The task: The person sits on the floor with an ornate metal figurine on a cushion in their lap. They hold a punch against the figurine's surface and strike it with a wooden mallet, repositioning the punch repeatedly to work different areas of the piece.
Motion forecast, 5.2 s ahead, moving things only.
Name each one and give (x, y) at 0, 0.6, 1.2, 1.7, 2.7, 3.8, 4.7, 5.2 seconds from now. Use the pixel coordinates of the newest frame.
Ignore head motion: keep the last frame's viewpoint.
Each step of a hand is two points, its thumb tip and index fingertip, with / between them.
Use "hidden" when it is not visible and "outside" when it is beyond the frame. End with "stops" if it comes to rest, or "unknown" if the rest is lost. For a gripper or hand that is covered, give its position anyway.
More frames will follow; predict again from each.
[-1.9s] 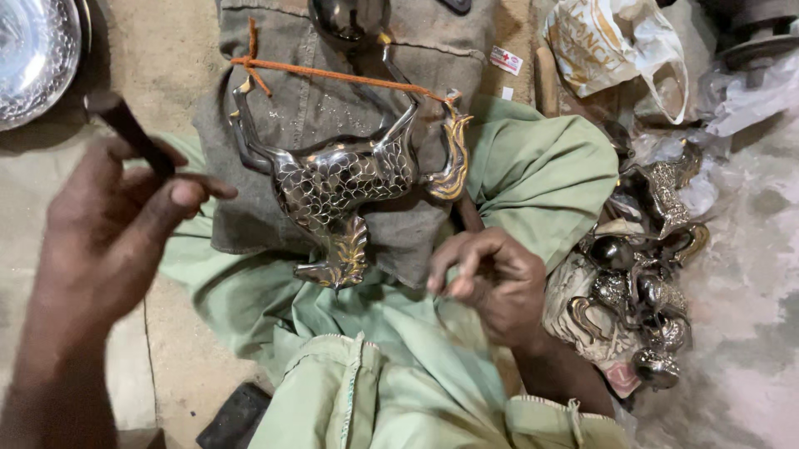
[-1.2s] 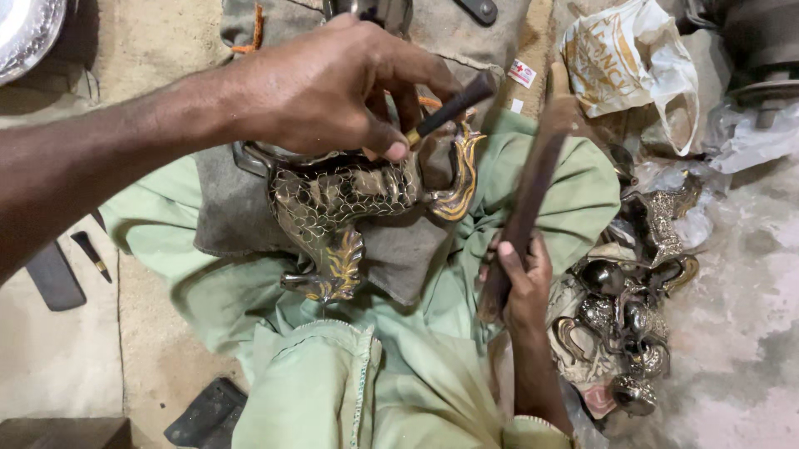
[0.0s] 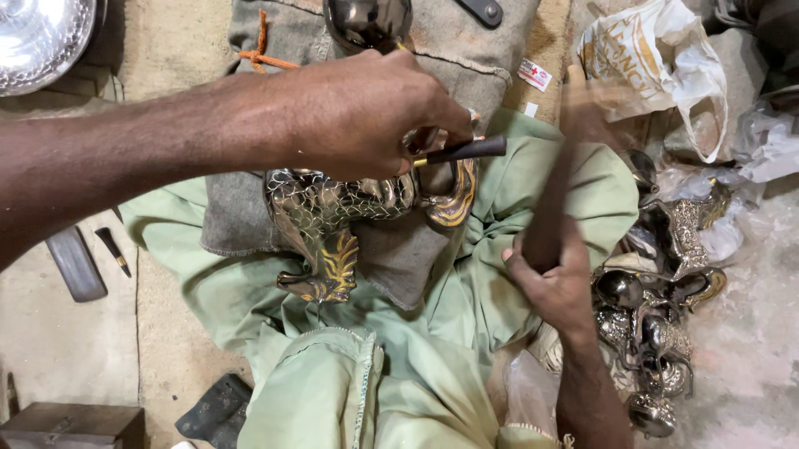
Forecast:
dark-handled metal punch: (454, 152) (446, 144) (444, 121) (448, 82) (471, 163) (457, 268) (475, 229) (457, 128)
long wooden mallet stick: (557, 190) (558, 191) (577, 167) (582, 185) (748, 181) (570, 328) (591, 286) (681, 112)
left hand: (423, 166)/(441, 155) (396, 160)/(445, 140) (399, 157)/(443, 106) (424, 139)/(466, 58) (435, 180)/(503, 135) (387, 275)/(459, 265) (427, 212)/(474, 208) (411, 155)/(471, 105)
right hand: (512, 249)/(543, 211) (503, 256)/(535, 216) (510, 239)/(538, 211) (532, 249)/(565, 218) (638, 260)/(689, 215) (541, 308)/(573, 305) (568, 295)/(607, 293) (607, 224)/(632, 179)

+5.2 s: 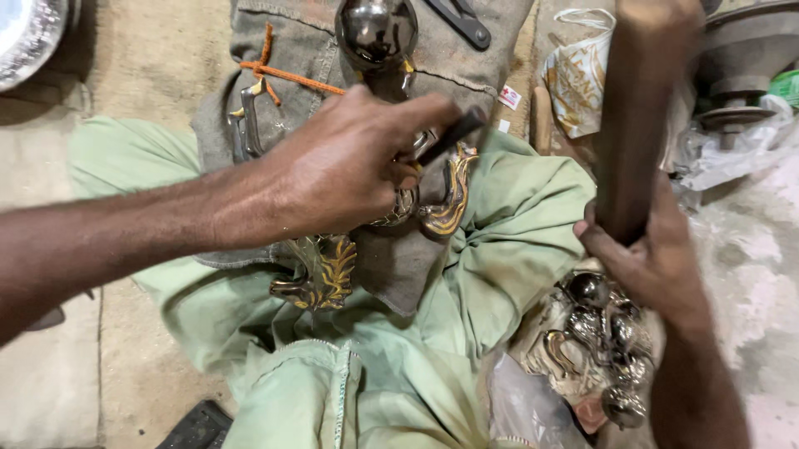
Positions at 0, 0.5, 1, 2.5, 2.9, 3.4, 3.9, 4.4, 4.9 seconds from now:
dark-handled metal punch: (446, 138) (424, 123) (465, 191) (469, 231) (475, 158) (472, 158) (480, 194) (473, 195) (110, 20)
long wooden mallet stick: (637, 131) (548, 123) (630, 215) (637, 288) (686, 164) (589, 156) (569, 229) (589, 240) (528, 217)
left hand: (403, 163)/(459, 118) (396, 176)/(418, 108) (416, 199)/(497, 176) (429, 217)/(489, 218) (438, 174)/(503, 143) (435, 176)/(497, 132) (438, 190)/(514, 173) (438, 205)/(507, 191) (161, 76)/(104, 1)
right hand: (578, 231)/(599, 190) (585, 197)/(582, 127) (552, 260)/(588, 235) (552, 269)/(586, 263) (589, 235)/(627, 210) (565, 226)/(595, 176) (554, 253)/(582, 240) (570, 250)/(609, 234) (503, 276)/(526, 241)

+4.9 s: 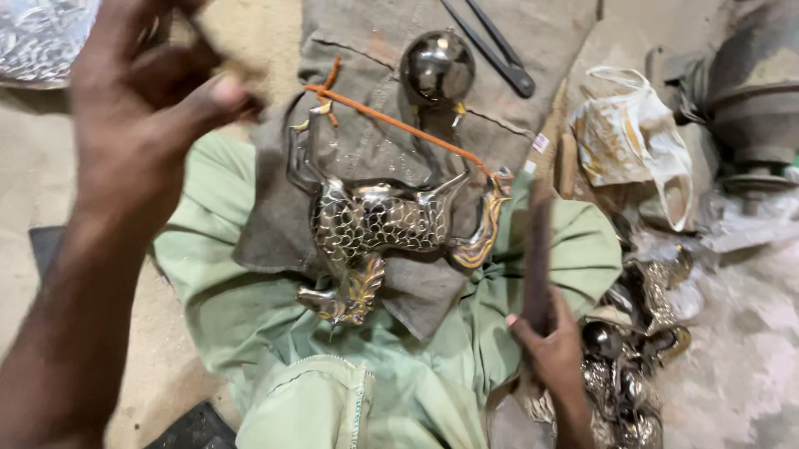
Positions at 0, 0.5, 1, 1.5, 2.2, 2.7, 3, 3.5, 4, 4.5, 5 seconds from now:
dark-handled metal punch: (206, 44) (113, 107) (158, 50) (266, 216) hidden hidden hidden hidden hidden hidden hidden
long wooden mallet stick: (538, 259) (497, 302) (497, 302) (540, 262) (397, 253) (429, 217) (356, 244) (454, 227) (431, 259) (435, 250) (428, 274)
left hand: (237, 93)/(203, 28) (125, 106)/(101, 90) (211, 49)/(151, 26) (309, 241)/(282, 193) (323, 249)/(310, 232) (328, 246)/(261, 228) (326, 249)/(267, 229) (328, 256)/(275, 241) (325, 260)/(317, 249) (332, 254)/(307, 240) (317, 276)/(285, 244)
right hand: (508, 315)/(534, 284) (594, 219)/(641, 194) (515, 186)/(547, 146) (522, 268)/(524, 262) (483, 209)/(483, 170) (433, 173)/(435, 142) (413, 202)/(413, 161) (454, 169)/(498, 168) (469, 218)/(460, 170) (454, 219)/(473, 163) (434, 228)/(442, 171)

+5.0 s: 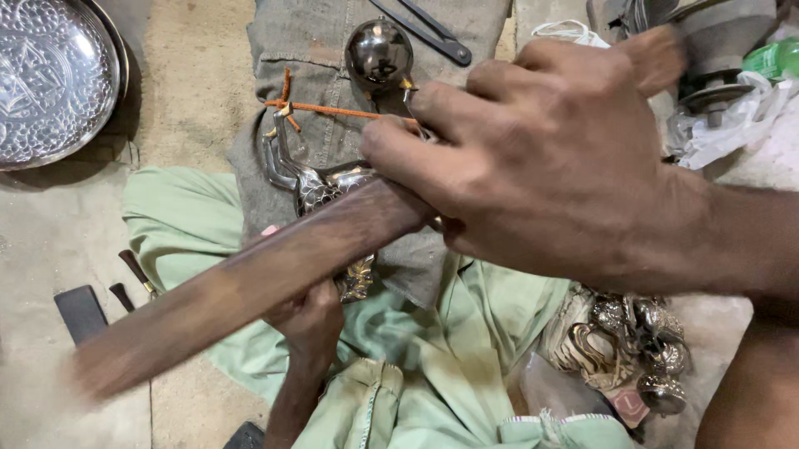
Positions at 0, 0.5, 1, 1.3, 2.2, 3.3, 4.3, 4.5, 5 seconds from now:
long wooden mallet stick: (375, 215) (356, 183) (357, 149) (311, 169) (383, 147) (380, 123) (549, 57) (451, 89) (411, 160)
left hand: (316, 274)/(281, 250) (313, 243)/(285, 231) (321, 233)/(278, 213) (323, 233)/(281, 213) (327, 235)/(300, 215) (322, 226)/(281, 212) (315, 241)/(346, 188) (307, 238)/(340, 181) (319, 231)/(347, 186)
right hand: (386, 186)/(378, 134) (455, 167)/(420, 108) (413, 122)/(386, 111) (401, 131)/(364, 126) (462, 118)/(442, 101) (443, 103)/(448, 75) (456, 194)/(453, 139) (470, 175)/(485, 93) (489, 206)/(467, 144)

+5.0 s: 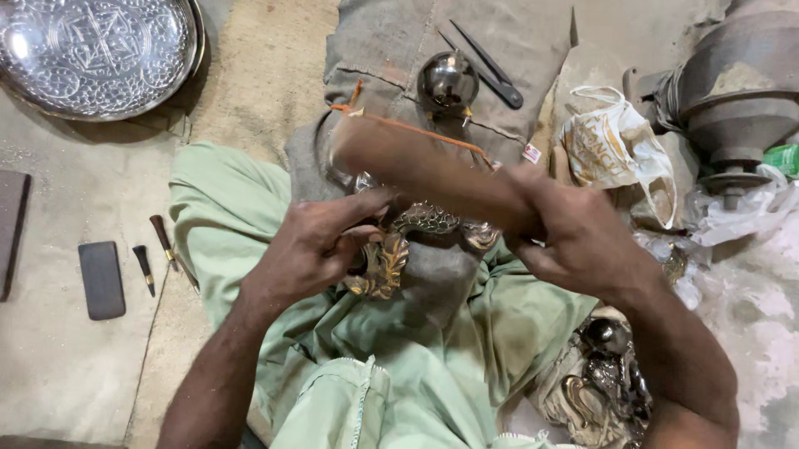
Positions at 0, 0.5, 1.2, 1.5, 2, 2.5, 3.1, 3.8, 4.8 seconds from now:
dark-handled metal punch: (395, 203) (394, 203) (397, 203) (388, 200) (372, 194) (357, 189) (343, 192) (348, 190) (347, 196)
long wooden mallet stick: (456, 182) (466, 181) (508, 146) (454, 192) (456, 174) (480, 153) (437, 120) (444, 91) (468, 138)
left hand: (354, 233)/(391, 195) (368, 231)/(392, 191) (371, 233)/(389, 188) (371, 227)/(384, 191) (378, 220)/(382, 177) (352, 213)/(355, 164) (356, 212)/(338, 162) (348, 215)/(344, 164) (345, 222)/(348, 174)
right hand: (515, 238)/(507, 178) (514, 233)/(523, 173) (512, 228)/(541, 167) (533, 240)/(528, 182) (533, 229)/(530, 173) (515, 205)/(537, 136) (509, 161)/(499, 102) (514, 152)/(510, 91) (541, 156)/(541, 111)

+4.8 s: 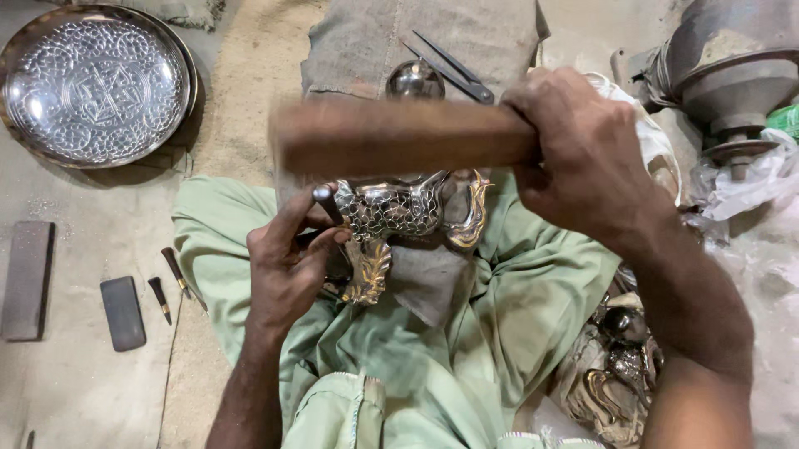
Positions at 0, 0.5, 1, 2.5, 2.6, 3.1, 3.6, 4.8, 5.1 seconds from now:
long wooden mallet stick: (437, 135) (443, 155) (483, 162) (436, 116) (432, 118) (478, 122) (426, 140) (465, 123) (458, 154)
left hand: (333, 234)/(327, 186) (334, 230)/(323, 187) (341, 225)/(333, 206) (337, 223)/(300, 180) (338, 225)/(303, 182) (337, 222)/(308, 179) (337, 224)/(321, 198) (337, 217)/(322, 186) (317, 213)/(283, 175)
right hand: (515, 144)/(504, 97) (535, 170)/(512, 127) (536, 172)/(506, 133) (490, 102)/(457, 61) (496, 116)/(467, 72) (497, 114)/(479, 93) (478, 129)/(462, 95) (503, 123)/(477, 94) (511, 149)/(485, 112)

